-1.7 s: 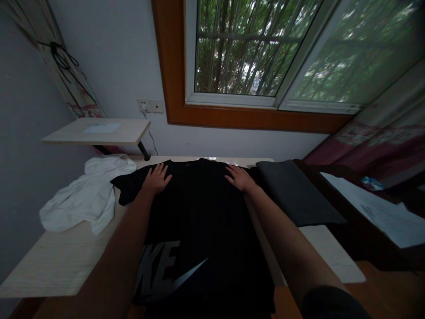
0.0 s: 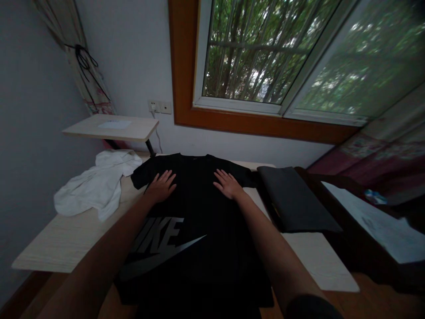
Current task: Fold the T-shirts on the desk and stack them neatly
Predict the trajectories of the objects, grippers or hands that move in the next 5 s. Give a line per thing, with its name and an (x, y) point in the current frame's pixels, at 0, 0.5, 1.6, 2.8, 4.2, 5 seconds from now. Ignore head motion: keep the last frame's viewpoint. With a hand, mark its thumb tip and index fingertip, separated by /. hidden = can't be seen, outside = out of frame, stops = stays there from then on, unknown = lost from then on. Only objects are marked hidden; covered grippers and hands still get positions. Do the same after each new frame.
black Nike T-shirt: (194, 209) (196, 200) (202, 201) (197, 194) (198, 188) (197, 189)
left hand: (175, 186)/(175, 176) (179, 178)/(179, 169) (187, 198)/(187, 187) (163, 195)/(164, 184) (165, 206)/(168, 196) (154, 234)/(156, 224)
right hand: (214, 183)/(214, 174) (215, 177)/(215, 168) (224, 196)/(227, 184) (234, 185)/(232, 178) (233, 210)/(232, 198) (242, 235)/(241, 225)

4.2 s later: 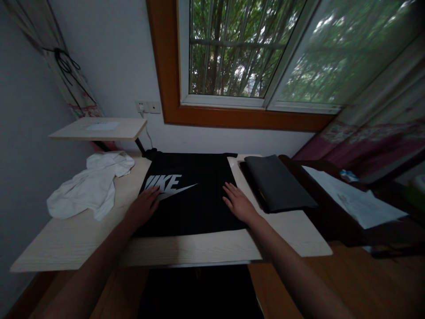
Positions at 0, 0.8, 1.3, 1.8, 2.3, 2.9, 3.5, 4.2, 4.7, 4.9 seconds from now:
left hand: (159, 202)/(162, 191) (150, 227)/(151, 218) (145, 218)/(148, 216) (138, 215)/(141, 213) (133, 217)/(137, 213) (141, 221)/(147, 215) (128, 220)/(131, 222) (134, 225)/(133, 231) (141, 221)/(137, 228) (141, 221)/(137, 228)
right hand: (224, 199)/(223, 188) (232, 219)/(230, 211) (237, 214)/(233, 208) (234, 217)/(232, 208) (241, 211)/(235, 205) (253, 207)/(247, 198) (250, 212)/(244, 213) (249, 217)/(244, 219) (238, 194)/(234, 192) (230, 186)/(228, 181)

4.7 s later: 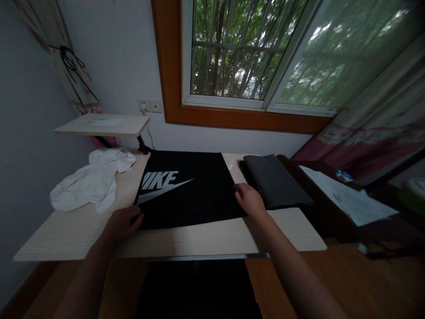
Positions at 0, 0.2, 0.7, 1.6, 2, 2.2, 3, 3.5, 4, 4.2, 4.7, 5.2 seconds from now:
black Nike T-shirt: (187, 182) (188, 182) (187, 182) (188, 185) (190, 191) (190, 197) (191, 202) (190, 214) (190, 218) (189, 219) (185, 226) (181, 226)
left hand: (142, 215)/(138, 221) (142, 215)/(138, 221) (144, 208)/(140, 213) (166, 187)/(166, 177) (166, 200)/(166, 187) (165, 210)/(165, 197) (167, 188)/(167, 178) (161, 212)/(162, 199) (175, 188)/(175, 178) (172, 187)/(171, 177) (166, 201)/(164, 192) (166, 180)/(162, 171)
right hand: (237, 191)/(233, 189) (230, 183)/(227, 179) (231, 183)/(228, 180) (226, 189)/(226, 180) (231, 198)/(232, 192) (235, 197)/(239, 201) (213, 188)/(213, 179) (218, 208)/(217, 197) (204, 187)/(204, 177) (205, 188)/(205, 180) (206, 202)/(206, 190) (195, 183)/(198, 173)

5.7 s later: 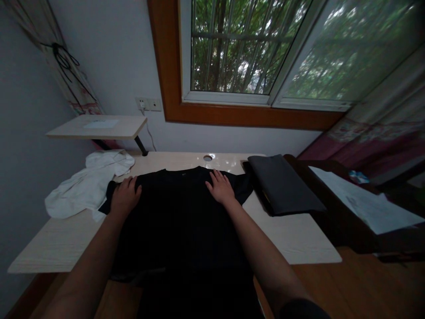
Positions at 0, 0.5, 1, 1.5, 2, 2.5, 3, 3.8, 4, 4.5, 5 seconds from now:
black Nike T-shirt: (181, 231) (180, 232) (183, 232) (176, 230) (171, 229) stops
left hand: (140, 187)/(136, 177) (129, 187)/(131, 177) (165, 181)/(166, 174) (158, 181)/(156, 171) (150, 179)/(150, 170) (148, 178)/(148, 169) (148, 177)/(148, 168) (148, 177)/(148, 168) (148, 177)/(148, 168) (148, 177)/(146, 168) (182, 180)/(184, 172)

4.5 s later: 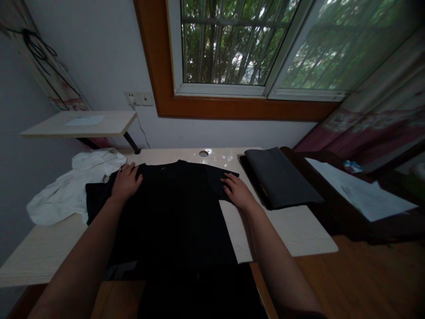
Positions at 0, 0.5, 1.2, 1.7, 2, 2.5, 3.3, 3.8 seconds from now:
left hand: (141, 176)/(139, 166) (178, 177)/(180, 169) (191, 170)/(193, 161) (195, 171)/(193, 160) (191, 172)/(190, 163) (191, 172)/(190, 163) (157, 178)/(155, 168) (142, 178)/(139, 169)
right hand: (226, 187)/(221, 181) (231, 185)/(228, 179) (234, 181)/(230, 175) (237, 180)/(234, 173) (236, 176)/(232, 168) (199, 176)/(201, 167) (225, 176)/(226, 166) (232, 173)/(234, 168)

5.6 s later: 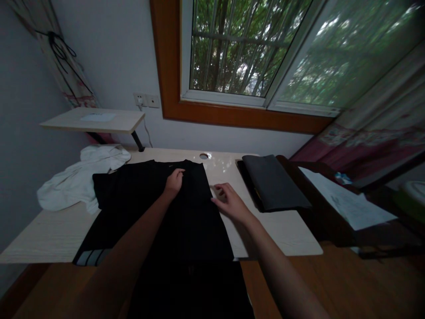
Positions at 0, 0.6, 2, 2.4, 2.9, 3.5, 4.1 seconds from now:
black Nike T-shirt: (167, 223) (167, 224) (168, 224) (173, 224) (186, 223) stops
left hand: (181, 173)/(186, 170) (181, 184)/(185, 174) (185, 186)/(188, 177) (187, 187)/(186, 177) (167, 176)/(165, 167) stops
right hand: (213, 198)/(213, 188) (220, 201)/(215, 196) (191, 179)/(196, 169) (198, 181)/(202, 171) (211, 184)/(215, 174) (200, 179)/(206, 171) (209, 182)/(215, 173)

